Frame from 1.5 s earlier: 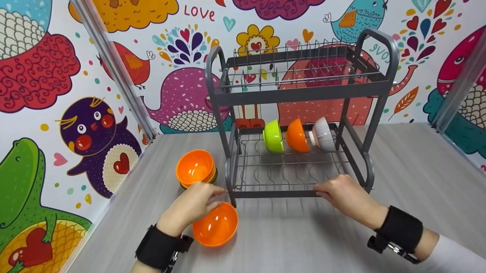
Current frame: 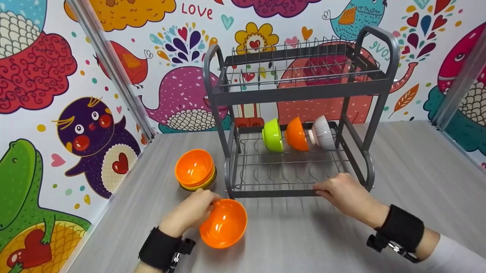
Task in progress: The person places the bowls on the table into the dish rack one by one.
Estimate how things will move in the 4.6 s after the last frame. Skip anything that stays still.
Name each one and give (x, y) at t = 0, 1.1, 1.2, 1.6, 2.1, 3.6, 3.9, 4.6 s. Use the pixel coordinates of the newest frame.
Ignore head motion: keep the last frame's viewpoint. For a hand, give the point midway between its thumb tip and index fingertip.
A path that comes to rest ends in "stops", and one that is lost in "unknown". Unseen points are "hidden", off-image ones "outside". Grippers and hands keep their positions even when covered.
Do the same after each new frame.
orange plastic bowl: (223, 224) (253, 227) (254, 227) (265, 219) (261, 185) (250, 130) (249, 134) (248, 137)
left hand: (219, 209) (249, 211) (251, 211) (254, 197) stops
right hand: (314, 195) (273, 240) (275, 240) (285, 234) (281, 200) (257, 135) (256, 139) (253, 141)

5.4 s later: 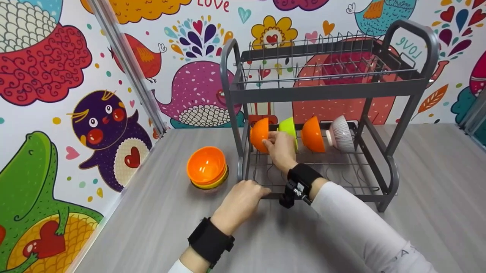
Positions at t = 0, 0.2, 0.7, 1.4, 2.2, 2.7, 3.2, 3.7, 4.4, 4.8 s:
left hand: (262, 198) (261, 198) (262, 198) (262, 198) (262, 198) (265, 200) (247, 192) (220, 177) (215, 185) (211, 182)
right hand: (263, 140) (262, 142) (261, 146) (265, 144) (333, 182) (354, 199) stops

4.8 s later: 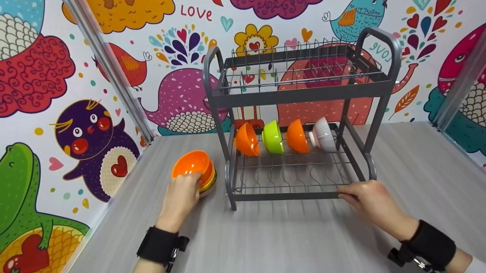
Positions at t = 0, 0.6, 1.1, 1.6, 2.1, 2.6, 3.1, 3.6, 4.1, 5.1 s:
orange plastic bowl: (191, 166) (197, 174) (235, 184) (266, 190) (286, 195) (292, 195) (305, 185) (318, 160) (330, 155) (337, 162)
left hand: (199, 186) (202, 192) (238, 209) (265, 214) (285, 220) (292, 220) (274, 196) (257, 196) (255, 199) (253, 200)
right hand: (338, 198) (338, 198) (338, 198) (320, 196) (306, 216) (312, 216) (325, 204) (338, 171) (342, 160) (345, 163)

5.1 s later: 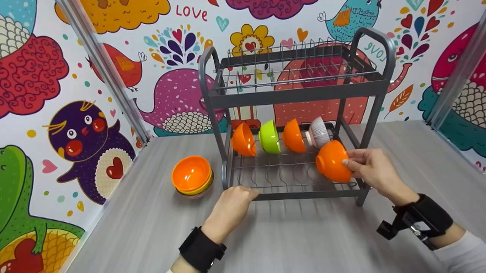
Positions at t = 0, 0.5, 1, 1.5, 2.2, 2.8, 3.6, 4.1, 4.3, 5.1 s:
left hand: (250, 201) (251, 200) (252, 200) (252, 199) (251, 199) (250, 194) (206, 179) (203, 191) stops
right hand: (342, 162) (339, 164) (339, 165) (341, 165) (337, 190) (337, 195) stops

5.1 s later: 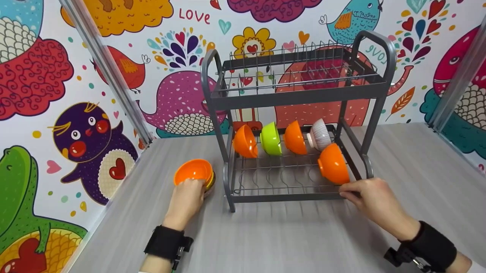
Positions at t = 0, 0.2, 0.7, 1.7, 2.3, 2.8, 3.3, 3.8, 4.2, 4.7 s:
orange plastic bowl: (193, 173) (193, 173) (191, 172) (213, 170) (252, 180) (278, 186) (286, 193) (285, 193) (292, 185) (294, 169)
left hand: (204, 193) (203, 192) (201, 189) (220, 194) (257, 206) (279, 213) (288, 220) (289, 221) (266, 194) (256, 199)
right hand: (339, 197) (339, 197) (338, 198) (339, 198) (338, 198) (315, 196) (304, 215) (304, 216) (308, 206) (312, 180)

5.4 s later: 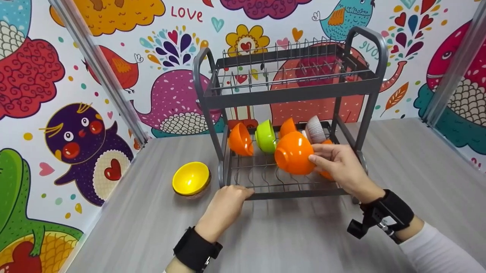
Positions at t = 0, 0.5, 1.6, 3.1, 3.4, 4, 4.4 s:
orange plastic bowl: (295, 153) (295, 161) stops
left hand: (246, 199) (245, 199) (245, 199) (247, 198) (247, 198) (222, 182) (200, 185)
right hand: (306, 157) (304, 161) (299, 166) (326, 190) (330, 194) stops

